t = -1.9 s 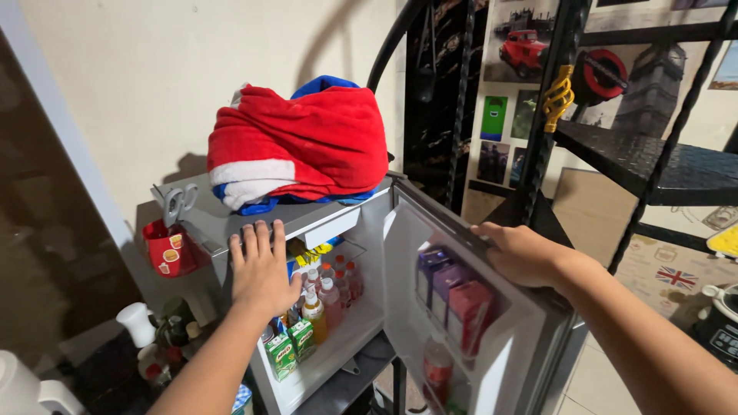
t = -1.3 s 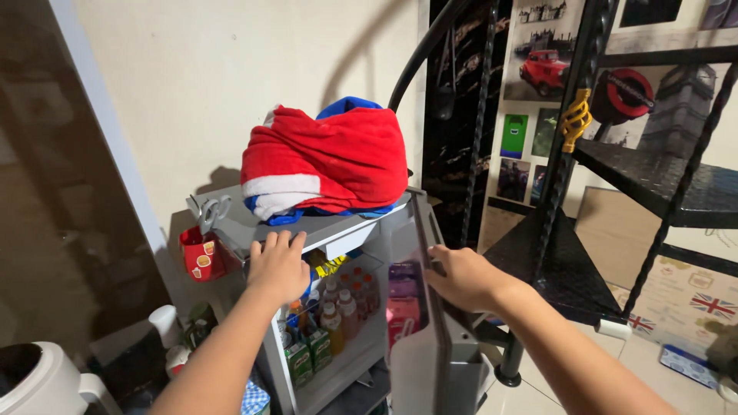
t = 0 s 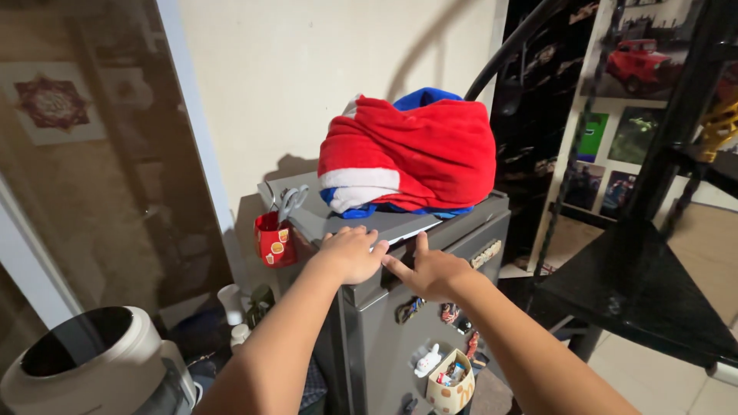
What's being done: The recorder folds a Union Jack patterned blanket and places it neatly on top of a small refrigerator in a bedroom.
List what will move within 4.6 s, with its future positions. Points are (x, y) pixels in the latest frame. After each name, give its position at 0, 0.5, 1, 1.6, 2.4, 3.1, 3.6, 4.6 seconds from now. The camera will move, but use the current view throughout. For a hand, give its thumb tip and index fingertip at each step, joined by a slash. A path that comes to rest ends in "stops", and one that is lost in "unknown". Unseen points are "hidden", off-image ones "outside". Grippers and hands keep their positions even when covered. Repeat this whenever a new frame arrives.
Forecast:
gray mini fridge door: (429, 323) (431, 305) (425, 278) (426, 276) (411, 295) (414, 298) (414, 298) hidden
left hand: (383, 244)/(373, 233) (412, 230)/(400, 224) (445, 201)/(446, 204) (440, 204)/(431, 194) (412, 224)/(418, 213) (409, 254)/(401, 218) (428, 277)/(413, 231) unknown
right hand: (384, 261)/(428, 235) (397, 263)/(430, 235) (394, 262)/(432, 217) (388, 251)/(423, 223) (399, 248)/(425, 224) (420, 247)/(447, 227) (668, 330)/(650, 323) unknown

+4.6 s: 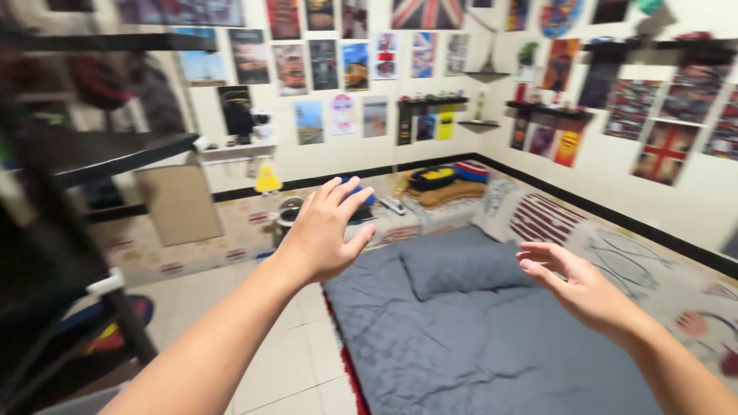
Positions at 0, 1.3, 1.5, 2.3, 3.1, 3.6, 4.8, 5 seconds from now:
left hand: (371, 231)/(367, 191) (480, 249)/(503, 270) (423, 237)/(451, 255) (348, 161)/(374, 178) (546, 215)/(572, 237) (579, 214)/(591, 231) (337, 163)/(363, 177) (338, 155)/(364, 170)
right hand: (528, 267)/(519, 252) outside/(710, 372) (671, 335)/(639, 331) (581, 200)/(555, 203) outside outside (451, 189)/(450, 183) (437, 178)/(436, 172)

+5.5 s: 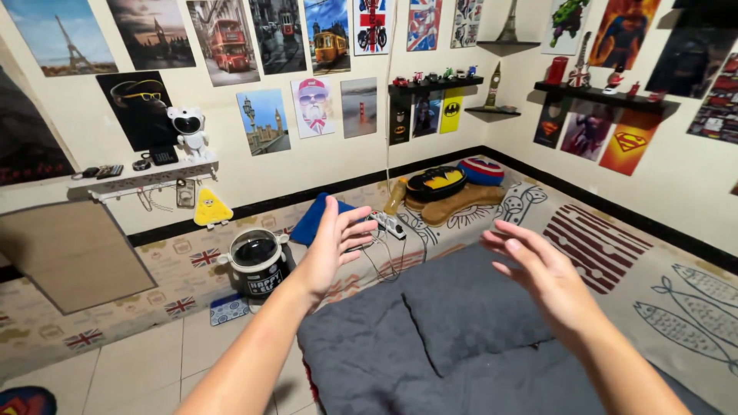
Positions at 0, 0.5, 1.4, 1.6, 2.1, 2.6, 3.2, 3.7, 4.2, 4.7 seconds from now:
left hand: (330, 199)/(370, 210) (339, 156)/(372, 166) (399, 139)/(430, 158) (413, 136)/(445, 155) (452, 137)/(486, 158) (506, 145)/(541, 170) (600, 153)/(623, 184) (602, 161)/(623, 192) (625, 168)/(642, 199) (632, 162)/(645, 192)
right hand: (513, 244)/(494, 225) (504, 186)/(490, 183) (537, 190)/(533, 191) (551, 199)/(549, 199) (586, 207)/(590, 210) (668, 239)/(672, 241) outside outside outside outside

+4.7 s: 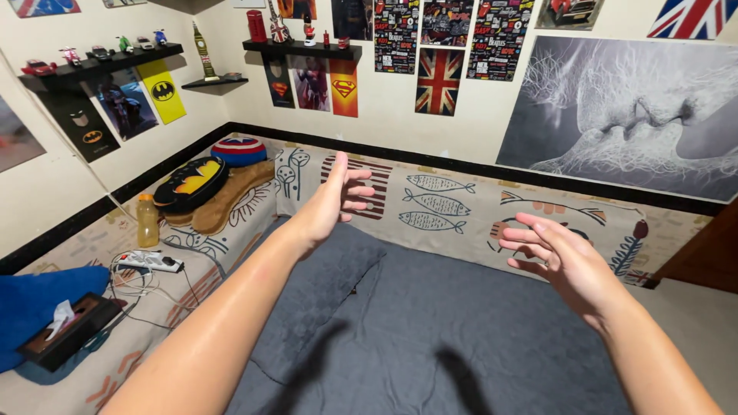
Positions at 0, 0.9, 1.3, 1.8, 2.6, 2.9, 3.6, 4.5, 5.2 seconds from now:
left hand: (339, 155)/(369, 173) (193, 172)/(252, 191) (178, 166)/(236, 185) (237, 161)/(280, 179) (324, 169)/(341, 184) (318, 187)/(333, 201) (323, 268)/(324, 274) (306, 290)/(301, 269) (307, 288)/(300, 270)
right hand: (541, 224)/(516, 217) (347, 219)/(353, 214) (324, 209)/(331, 205) (375, 193)/(370, 197) (414, 191)/(407, 196) (396, 210)/(389, 215) (378, 275)/(373, 278) (371, 305)/(371, 306) (366, 299)/(363, 303)

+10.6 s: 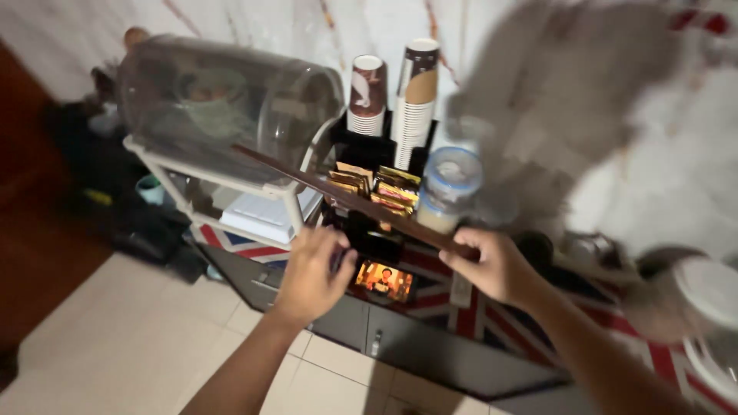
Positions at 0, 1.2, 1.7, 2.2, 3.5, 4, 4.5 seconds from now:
brown wooden wand: (357, 202) (306, 208) (311, 208) (317, 218) (286, 245) (320, 257) (325, 267)
left hand: (349, 253)/(338, 238) (353, 302)/(339, 270) (352, 296)/(336, 268) (356, 275)/(345, 259) (259, 250)/(265, 253) (226, 279)/(252, 277) (294, 261)/(319, 272)
right hand: (445, 257)/(457, 254) (394, 245)/(399, 237) (397, 251)/(403, 243) (398, 256)/(405, 253) (407, 227)/(397, 225) (443, 202)/(428, 206) (433, 204)/(423, 209)

